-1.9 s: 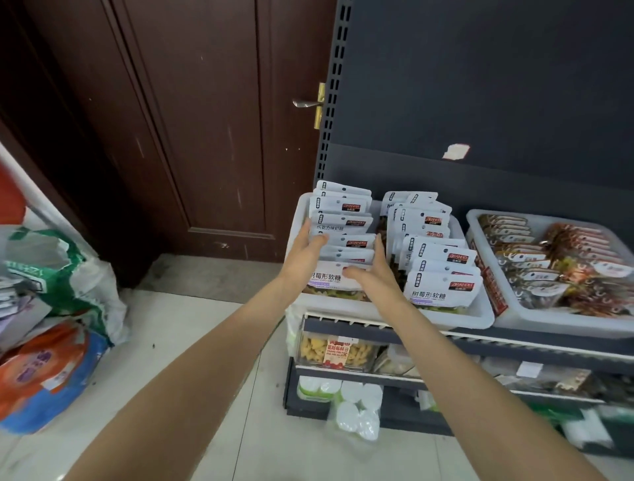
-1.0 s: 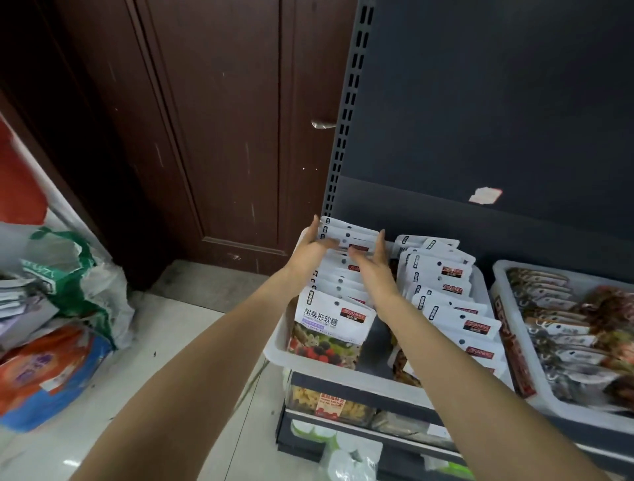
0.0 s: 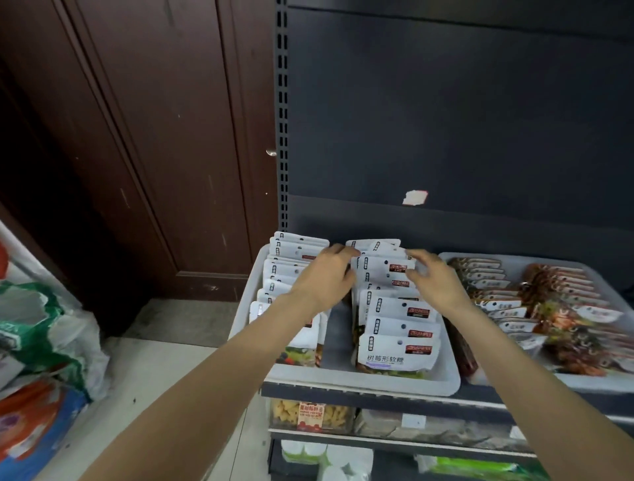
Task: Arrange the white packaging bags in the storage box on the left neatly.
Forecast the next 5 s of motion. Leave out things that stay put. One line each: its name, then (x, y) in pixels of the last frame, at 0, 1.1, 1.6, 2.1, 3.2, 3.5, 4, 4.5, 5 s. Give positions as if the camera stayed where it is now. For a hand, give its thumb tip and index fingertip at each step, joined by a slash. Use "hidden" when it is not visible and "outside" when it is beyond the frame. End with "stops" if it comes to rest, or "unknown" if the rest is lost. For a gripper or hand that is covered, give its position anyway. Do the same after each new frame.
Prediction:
left hand: (349, 267)/(357, 249) (392, 273)/(389, 275) (395, 278)/(393, 279) (398, 282)/(393, 285) (399, 296)/(388, 291) (389, 281)/(379, 279) (390, 292)/(390, 290) (375, 273)/(365, 244) (384, 282)/(374, 265)
right hand: (406, 269)/(404, 251) (416, 254)/(410, 257) (399, 252)/(395, 247) (414, 251)/(409, 249) (413, 272)/(408, 251) (417, 257)/(417, 265) (420, 249)/(415, 252) (417, 264)/(405, 250) (419, 259)/(418, 265)

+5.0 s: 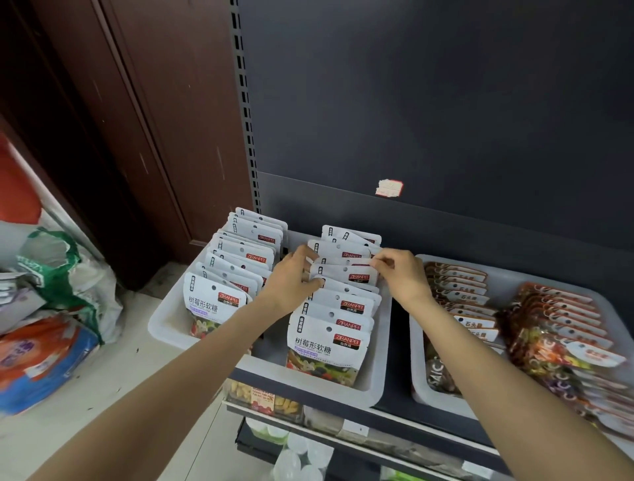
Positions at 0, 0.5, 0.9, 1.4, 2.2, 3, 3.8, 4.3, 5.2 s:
row of white snack pouches: (338, 300) (337, 303) (334, 312) (334, 307) (337, 306) (332, 311) (331, 303) (332, 302) (323, 305)
white pouch with green label: hidden (343, 267) (331, 277) (326, 279) (345, 285) (361, 275) (375, 279) (364, 281) hidden
left hand: (321, 278)/(316, 258) (318, 301)/(321, 292) (317, 312)/(319, 300) (299, 275)/(299, 266) (319, 253)/(318, 248) (309, 277)/(312, 278) (322, 285)/(328, 264) (297, 284)/(310, 276) (291, 289)/(307, 284)
right hand: (370, 259)/(369, 265) (386, 255)/(382, 253) (358, 276)/(356, 250) (339, 275)/(344, 256) (361, 288)/(360, 272) (379, 279)/(386, 278) (382, 277)/(387, 240) (371, 287)/(365, 276) (315, 308)/(329, 333)

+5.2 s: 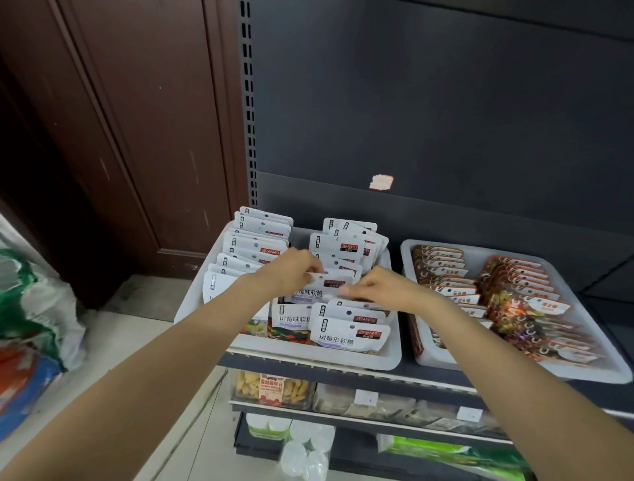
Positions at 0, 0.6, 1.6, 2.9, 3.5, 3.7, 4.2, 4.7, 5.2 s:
left hand: (310, 277)/(322, 271) (326, 291)/(329, 297) (314, 240)/(340, 249) (327, 252)/(329, 249) (321, 228)/(331, 229) (315, 229)/(326, 249) (331, 227)/(333, 239) (310, 235)/(313, 245) (339, 274)/(324, 258)
right hand: (340, 289)/(355, 309) (341, 277)/(346, 251) (364, 272)/(357, 262) (362, 244)/(363, 248) (372, 253)/(367, 248) (374, 252)/(373, 243) (380, 240)/(375, 239) (387, 253)/(386, 248) (377, 278)/(362, 277)

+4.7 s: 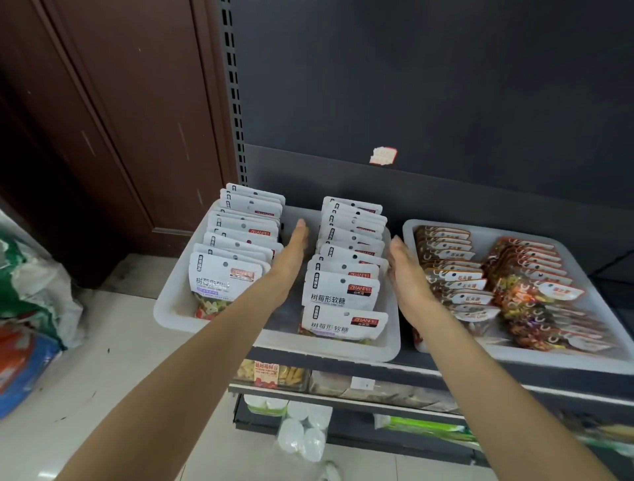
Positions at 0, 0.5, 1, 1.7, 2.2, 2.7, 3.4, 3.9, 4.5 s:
row of white snack pouches: (348, 268) (348, 276) (349, 271) (349, 277) (348, 276) (347, 273) (347, 281) (347, 279) (350, 267)
left hand: (303, 218)/(307, 229) (333, 264)/(317, 244) (328, 262)/(325, 246) (327, 208)/(345, 239) (315, 223)/(326, 233) (312, 208)/(329, 224) (320, 210)/(330, 224) (343, 215)/(335, 192) (331, 233)/(329, 221)
right hand: (388, 239)/(387, 233) (376, 267)/(359, 265) (376, 270)/(383, 251) (375, 233)/(381, 230) (379, 243)/(378, 245) (387, 226)/(394, 221) (377, 227)/(373, 228) (363, 231)/(382, 203) (373, 242)/(371, 228)

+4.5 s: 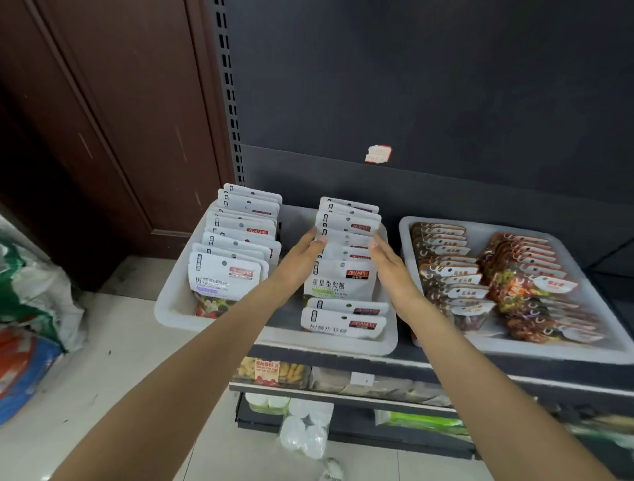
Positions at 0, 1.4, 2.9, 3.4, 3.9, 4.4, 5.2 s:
row of white snack pouches: (346, 267) (344, 276) (347, 274) (345, 275) (339, 279) (335, 277) (342, 277)
left hand: (326, 233)/(325, 222) (338, 269)/(343, 272) (318, 244)/(323, 237) (291, 260)/(294, 223) (279, 250)/(287, 218) (309, 218)/(316, 186) (332, 190)/(339, 208)
right hand: (368, 243)/(367, 228) (374, 247)/(370, 234) (373, 248)/(361, 238) (306, 246)/(312, 232) (337, 259)/(333, 257) (350, 252)/(349, 252) (356, 248)/(378, 222)

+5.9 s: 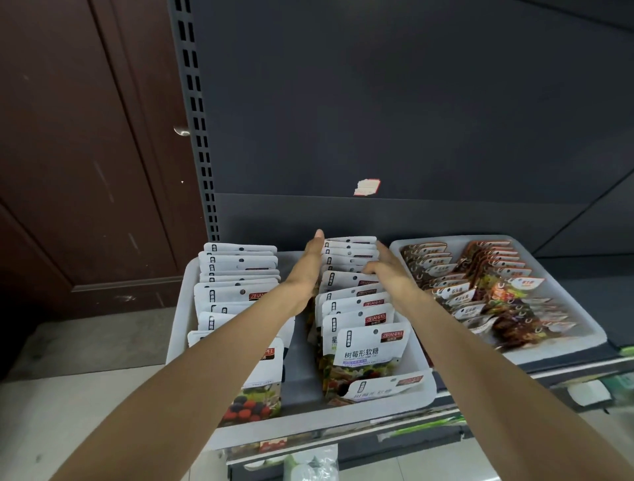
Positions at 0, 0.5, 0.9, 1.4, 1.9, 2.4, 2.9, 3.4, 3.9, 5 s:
row of white snack pouches: (360, 315) (361, 324) (362, 322) (361, 327) (363, 320) (363, 329) (363, 325) (384, 346) (373, 336) (372, 327)
left hand: (325, 229)/(339, 248) (325, 251)/(320, 264) (333, 254)/(340, 262) (330, 244)/(323, 259) (330, 250)/(321, 261) (334, 274)/(334, 282) (326, 281)/(354, 290) (348, 313)/(353, 296) (333, 296)/(344, 298) (221, 353)/(223, 309)
right hand: (363, 268)/(364, 240) (371, 256)/(374, 264) (374, 256)/(369, 257) (371, 264)/(383, 249) (378, 272)/(386, 261) (395, 297)/(390, 296) (394, 308)/(385, 296) (404, 323)/(403, 299) (398, 310)/(400, 289) (263, 327)/(269, 295)

